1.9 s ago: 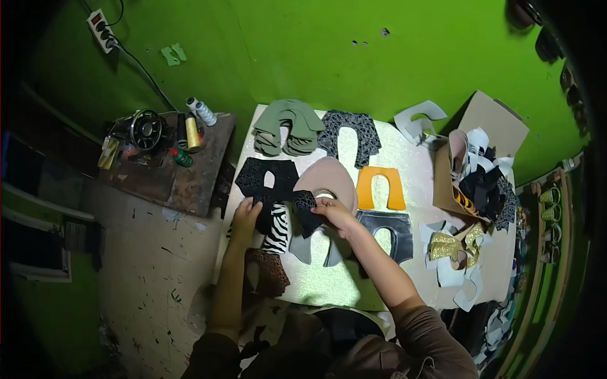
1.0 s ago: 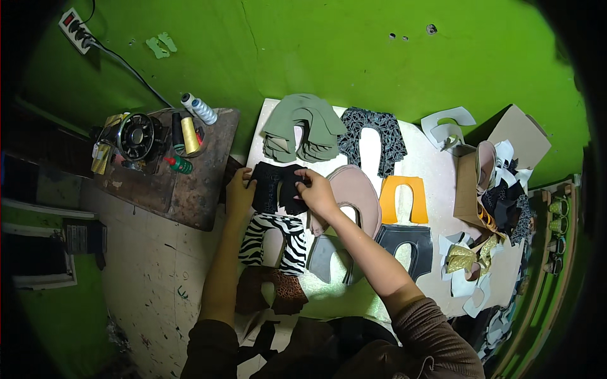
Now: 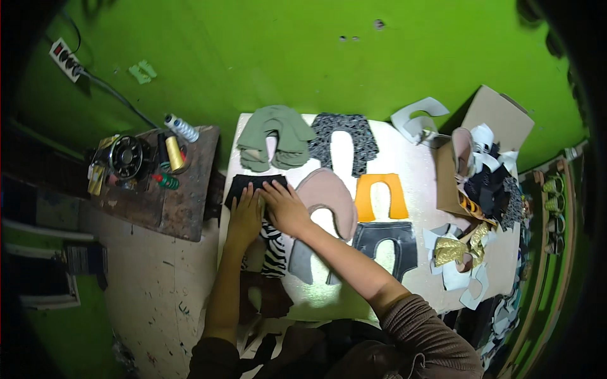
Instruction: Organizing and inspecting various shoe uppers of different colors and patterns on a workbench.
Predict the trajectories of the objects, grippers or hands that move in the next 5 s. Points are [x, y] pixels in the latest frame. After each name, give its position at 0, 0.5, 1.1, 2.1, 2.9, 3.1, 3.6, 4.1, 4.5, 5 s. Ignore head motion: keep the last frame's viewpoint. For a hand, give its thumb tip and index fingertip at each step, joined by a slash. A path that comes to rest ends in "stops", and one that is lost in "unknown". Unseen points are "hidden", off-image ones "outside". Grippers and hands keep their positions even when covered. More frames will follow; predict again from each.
bunch of pink shoe uppers: [462, 144] [462, 144] [462, 144] [451, 162] [513, 220] [518, 228] [499, 232] [483, 251] [476, 259] [485, 244]
left hand: [261, 209]/[258, 191] [385, 255]/[386, 238] [438, 253]/[434, 233] [431, 191]/[424, 175] [487, 239]/[494, 226] [470, 252]/[481, 243] [487, 245]/[473, 218] [475, 238]/[472, 234] [468, 241]/[462, 237] [462, 233]/[459, 225]
right hand: [271, 209]/[263, 190] [396, 247]/[393, 241] [469, 254]/[470, 246] [454, 163]/[450, 153] unknown

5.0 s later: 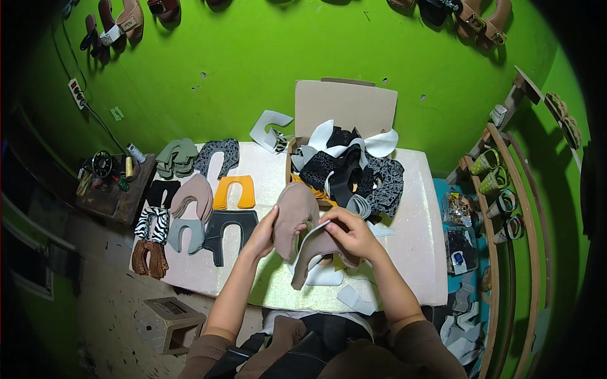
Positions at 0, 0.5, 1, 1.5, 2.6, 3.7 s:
bunch of pink shoe uppers: [296, 210] [310, 221] [294, 209] [310, 219] [212, 212] [190, 181]
left hand: [275, 204]/[291, 206] [292, 213]/[308, 217] [272, 203]/[295, 204] [291, 210]/[309, 213] [205, 221]/[219, 217] [196, 201]/[197, 188]
right hand: [328, 227]/[323, 222] [324, 206]/[326, 197] [341, 218]/[341, 212] [329, 203]/[331, 197] [233, 222]/[232, 216] [207, 197]/[209, 186]

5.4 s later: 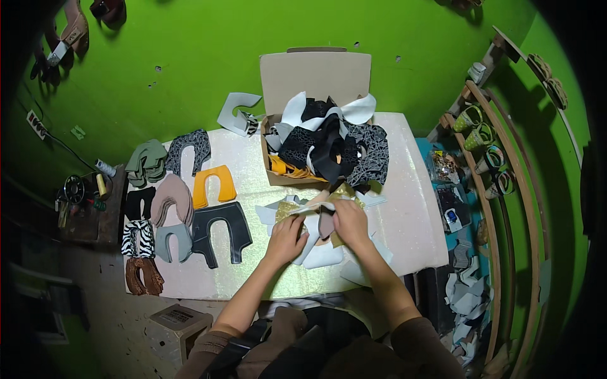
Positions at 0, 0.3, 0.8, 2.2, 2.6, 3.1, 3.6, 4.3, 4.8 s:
pink shoe upper: [325, 223] [327, 214] [324, 209] [297, 226] [304, 212] [304, 225] [302, 224] [325, 207] [293, 202]
pink shoe upper: hidden hidden hidden hidden hidden hidden [290, 235] [279, 215] [281, 211]
left hand: [307, 235]/[302, 216] [307, 244]/[303, 223] [302, 226]/[283, 203] [290, 218]/[294, 210] [293, 220]/[288, 209] [299, 225]/[295, 213] [287, 219]/[287, 215] [267, 215]/[271, 205] [276, 221]/[279, 207]
right hand: [336, 215]/[334, 203] [362, 199]/[356, 189] [336, 198]/[332, 191] [294, 219]/[299, 212] [299, 216]/[295, 216] [300, 212]/[297, 215] [303, 216]/[298, 216] [330, 202]/[331, 203] [284, 228]/[289, 222]

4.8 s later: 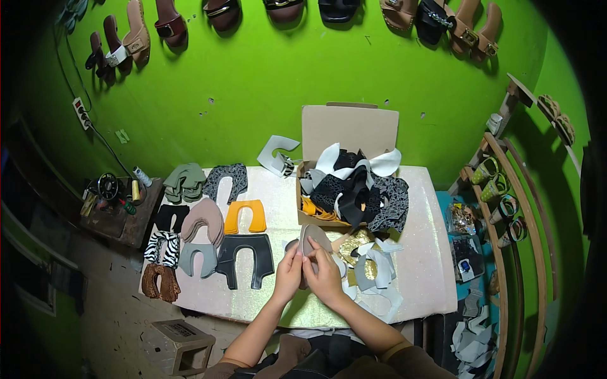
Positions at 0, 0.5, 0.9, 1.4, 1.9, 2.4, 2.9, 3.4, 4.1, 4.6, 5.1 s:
pink shoe upper: [316, 240] [258, 241] [216, 241] [201, 237] [206, 209] [201, 207] [192, 199] [205, 209] stops
pink shoe upper: [304, 244] [254, 261] [223, 253] [207, 247] [211, 219] hidden hidden hidden hidden hidden hidden
left hand: [299, 252]/[303, 241] [247, 242]/[254, 235] [207, 255]/[219, 243] [191, 247]/[200, 239] [198, 216]/[200, 210] [203, 228]/[197, 215] [188, 216]/[191, 214] [200, 219]/[199, 217] [199, 224]/[198, 221] stops
right hand: [306, 260]/[310, 255] [266, 248]/[274, 224] [232, 245]/[235, 242] [225, 244]/[225, 240] [226, 215]/[229, 216] [206, 219]/[212, 220] [210, 208]/[213, 210] [224, 223]/[231, 222] [222, 222]/[226, 219] [220, 221]/[226, 217] [225, 223]/[231, 221]

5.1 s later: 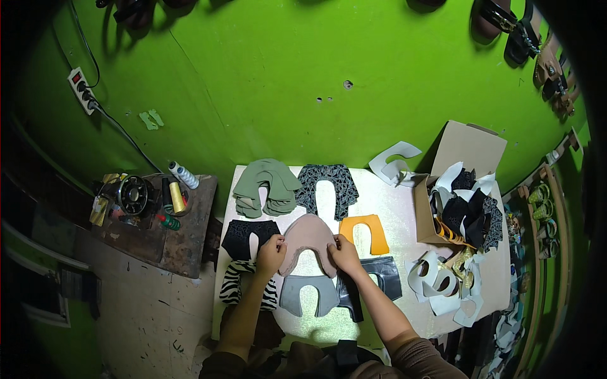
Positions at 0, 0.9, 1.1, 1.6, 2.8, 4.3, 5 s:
pink shoe upper: [432, 273] [432, 273] [432, 273] [432, 273] [439, 273] [372, 275] [306, 229]
left hand: [285, 244]/[282, 238] [318, 266]/[314, 250] [351, 275]/[349, 265] [421, 297]/[426, 279] [416, 289]/[422, 265] [346, 287]/[347, 278] [281, 248]/[276, 235]
right hand: [330, 243]/[334, 238] [337, 264]/[337, 251] [369, 271]/[366, 266] [435, 290]/[438, 279] [449, 286]/[449, 274] [389, 275]/[378, 269] [329, 247]/[330, 232]

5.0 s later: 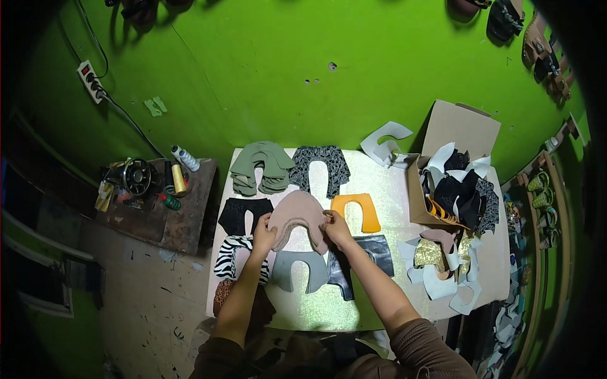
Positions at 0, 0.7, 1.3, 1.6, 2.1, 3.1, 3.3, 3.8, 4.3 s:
pink shoe upper: [439, 236] [439, 236] [439, 236] [439, 236] [451, 242] [414, 252] [392, 246] [318, 247] [299, 205]
gold glitter shoe upper: [430, 253] [430, 253] [430, 253] [430, 253] [447, 256] [426, 251] stops
left hand: [276, 226]/[271, 214] [291, 236]/[288, 217] [352, 265]/[352, 254] [409, 269]/[408, 261] [438, 247]/[434, 236] [421, 268]/[414, 259] [398, 268]/[394, 256] [302, 263]/[300, 261] [282, 213]/[275, 212]
right hand: [321, 225]/[323, 211] [305, 238]/[312, 216] [373, 274]/[370, 268] [431, 262]/[432, 252] [452, 262]/[451, 258] [430, 258]/[419, 258] [408, 254]/[397, 247] [342, 252]/[338, 249] [322, 219]/[319, 215]

